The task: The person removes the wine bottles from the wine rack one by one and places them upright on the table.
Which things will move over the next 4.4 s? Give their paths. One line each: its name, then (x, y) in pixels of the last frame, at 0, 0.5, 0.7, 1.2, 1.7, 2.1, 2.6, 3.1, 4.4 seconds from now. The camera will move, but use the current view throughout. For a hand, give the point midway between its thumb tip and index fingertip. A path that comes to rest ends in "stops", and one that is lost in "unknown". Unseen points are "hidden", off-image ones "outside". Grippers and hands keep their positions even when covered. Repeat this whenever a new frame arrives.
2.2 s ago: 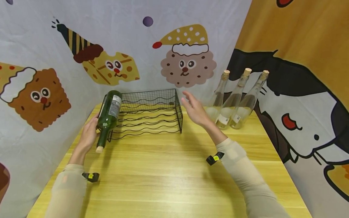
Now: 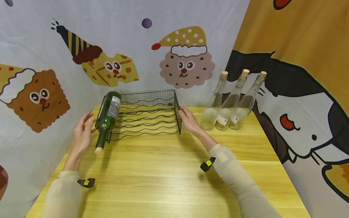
green wine bottle: (108, 117) (108, 117) (108, 117) (108, 117) (108, 117) (109, 116) (111, 116) (110, 116) (107, 107)
left hand: (89, 115) (93, 117) (95, 122) (101, 132) (101, 134) (103, 134) (107, 133) (107, 133) (104, 110)

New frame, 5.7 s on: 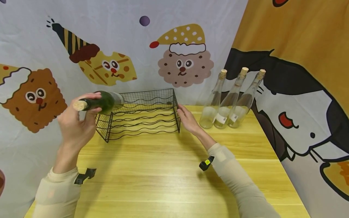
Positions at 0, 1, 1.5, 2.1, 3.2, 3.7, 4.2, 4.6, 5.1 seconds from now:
green wine bottle: (105, 102) (128, 121) (142, 133) (151, 143) (154, 146) stops
left hand: (99, 98) (120, 116) (138, 125) (150, 131) (154, 132) (155, 131) (156, 129) (155, 127) (152, 124)

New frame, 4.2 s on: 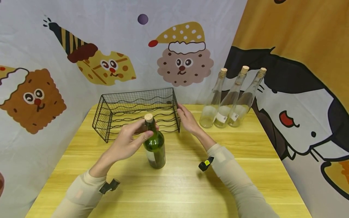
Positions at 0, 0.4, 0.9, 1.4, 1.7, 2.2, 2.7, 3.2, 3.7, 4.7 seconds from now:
left hand: (155, 129) (155, 128) (151, 124) (143, 120) (130, 112) (106, 107) (92, 107) (86, 110) (88, 113) (93, 116)

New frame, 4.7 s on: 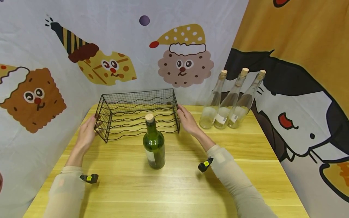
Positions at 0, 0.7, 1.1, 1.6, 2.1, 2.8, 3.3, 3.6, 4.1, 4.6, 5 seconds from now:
green wine bottle: (154, 146) (154, 146) (154, 146) (154, 146) (154, 146) (154, 146) (154, 146) (154, 145) (154, 146) (158, 146) (165, 144)
right hand: (179, 106) (179, 106) (182, 104) (178, 105) (167, 116) (154, 125) (150, 124) (149, 124) (149, 125) (152, 125) (161, 122)

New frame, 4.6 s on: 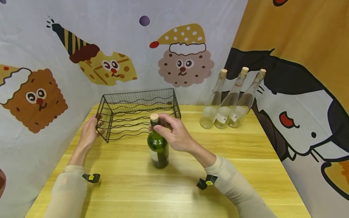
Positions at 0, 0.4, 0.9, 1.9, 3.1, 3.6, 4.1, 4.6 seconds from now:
green wine bottle: (158, 145) (165, 143) (178, 136) (196, 120) (195, 105) stops
right hand: (152, 125) (161, 121) (176, 112) (199, 94) (199, 80) (201, 80) stops

